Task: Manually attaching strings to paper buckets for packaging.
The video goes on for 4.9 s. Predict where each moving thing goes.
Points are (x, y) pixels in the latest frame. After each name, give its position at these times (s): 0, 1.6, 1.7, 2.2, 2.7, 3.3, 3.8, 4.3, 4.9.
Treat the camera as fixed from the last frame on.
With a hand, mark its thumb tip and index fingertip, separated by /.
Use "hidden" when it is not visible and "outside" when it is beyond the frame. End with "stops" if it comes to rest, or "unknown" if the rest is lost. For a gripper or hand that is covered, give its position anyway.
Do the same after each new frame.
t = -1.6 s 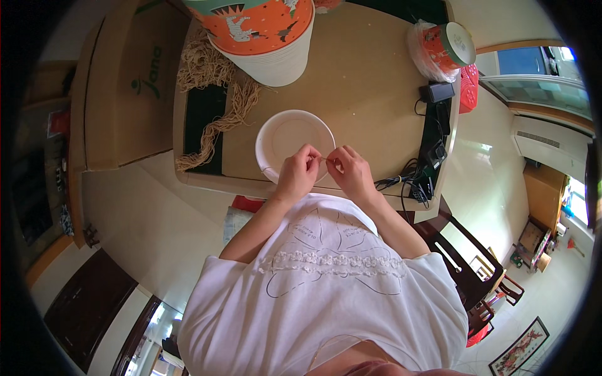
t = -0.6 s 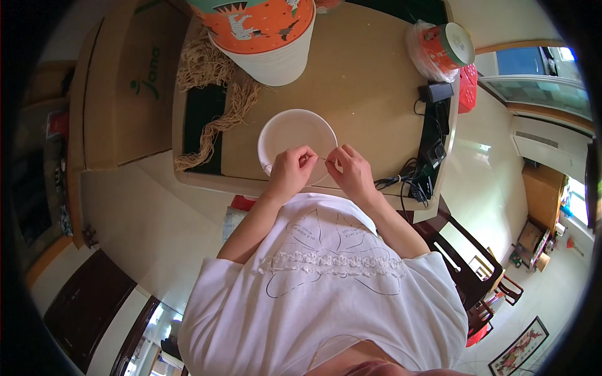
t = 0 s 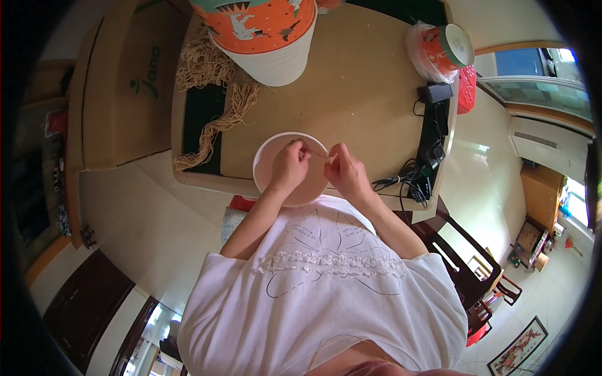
orange paper bucket with white interior: (292, 168) (307, 148) (307, 148) (306, 149) (311, 146) (310, 148) (327, 133) (341, 157) (363, 120)
beige twine string: (319, 155) (336, 149) (335, 149) (336, 150) (330, 150) (333, 148) (328, 139) (306, 121) (337, 119)
left hand: (308, 152)/(305, 152) (338, 151)/(338, 147) (338, 151)/(338, 147) (332, 152)/(331, 150) (322, 151)/(320, 149) (324, 151)/(321, 151) (304, 143)/(302, 141) (257, 121)/(257, 117) (286, 137)/(286, 132)
right hand: (330, 166)/(333, 156) (342, 157)/(346, 147) (342, 157)/(346, 147) (342, 158)/(344, 148) (346, 154)/(348, 152) (344, 155)/(350, 146) (360, 140)/(364, 134) (363, 132)/(370, 122) (385, 113)/(391, 113)

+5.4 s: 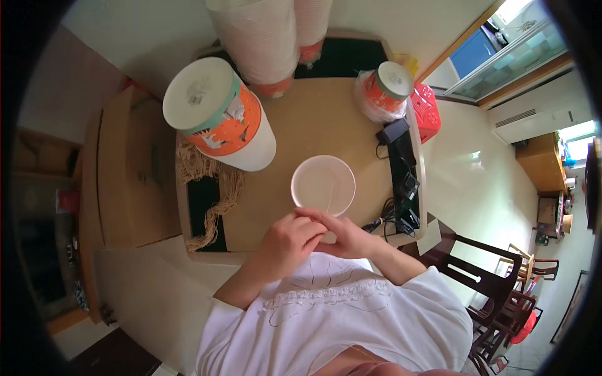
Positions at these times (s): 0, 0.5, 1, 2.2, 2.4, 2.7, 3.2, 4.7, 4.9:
beige twine string: (329, 205) (323, 203) (327, 209) (335, 225) (332, 225) (303, 225) (299, 211) (313, 206) (312, 207)
left hand: (318, 239)/(321, 232) outside (294, 331)/(308, 333) (330, 203)/(324, 207) (330, 205)/(325, 199) (313, 203)/(291, 174) (301, 193)/(282, 172) (327, 207)/(330, 201) (326, 209)/(330, 206)
right hand: (313, 246)/(301, 218) (323, 224)/(308, 216) (319, 233)/(307, 224) (370, 268)/(368, 263) (361, 255)/(366, 250) (351, 249)/(350, 246) (339, 226)/(340, 224) (334, 214)/(336, 211) (332, 215)/(334, 210)

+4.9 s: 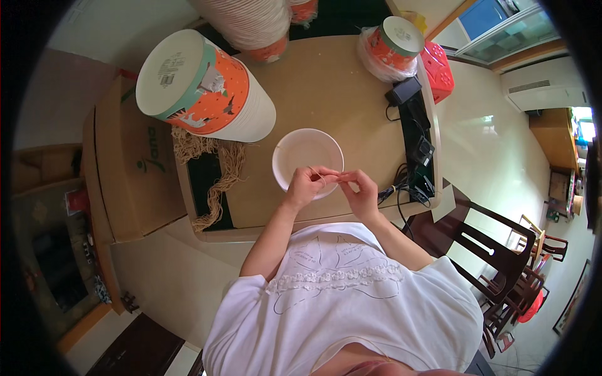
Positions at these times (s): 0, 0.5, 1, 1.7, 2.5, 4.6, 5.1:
beige twine string: (318, 176) (316, 176) (317, 177) (319, 188) (306, 185) (338, 172) (311, 170)
left hand: (334, 178)/(337, 174) (330, 176)/(328, 178) (332, 176)/(329, 186) (329, 190)/(330, 177) (323, 185)/(326, 170) (335, 174)/(333, 175) (342, 159)/(343, 156)
right hand: (341, 183)/(342, 179) (335, 179)/(335, 170) (335, 188)/(338, 185) (341, 187)/(343, 186) (329, 180)/(334, 177) (350, 183)/(351, 179) (354, 189)/(354, 184)

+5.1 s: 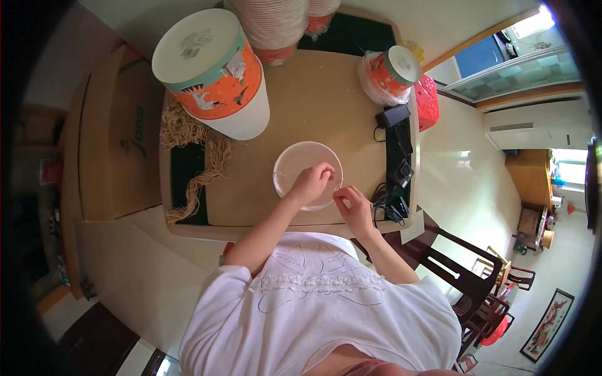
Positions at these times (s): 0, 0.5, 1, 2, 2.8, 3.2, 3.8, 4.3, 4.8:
beige twine string: (296, 177) (332, 181) (300, 168) (323, 192) (291, 177) stops
left hand: (328, 171)/(329, 168) (326, 177)/(321, 181) (333, 167)/(335, 165) (340, 184)/(338, 191) (332, 179)/(329, 179) (332, 178)/(327, 178) (329, 175)/(328, 174) (329, 176)/(331, 178) (329, 177)/(332, 180)
right hand: (336, 199)/(337, 195) (338, 192)/(339, 188) (335, 192)/(336, 188) (342, 199)/(342, 195) (340, 184)/(339, 179) (336, 176)/(336, 172) (336, 179)/(335, 176) stops

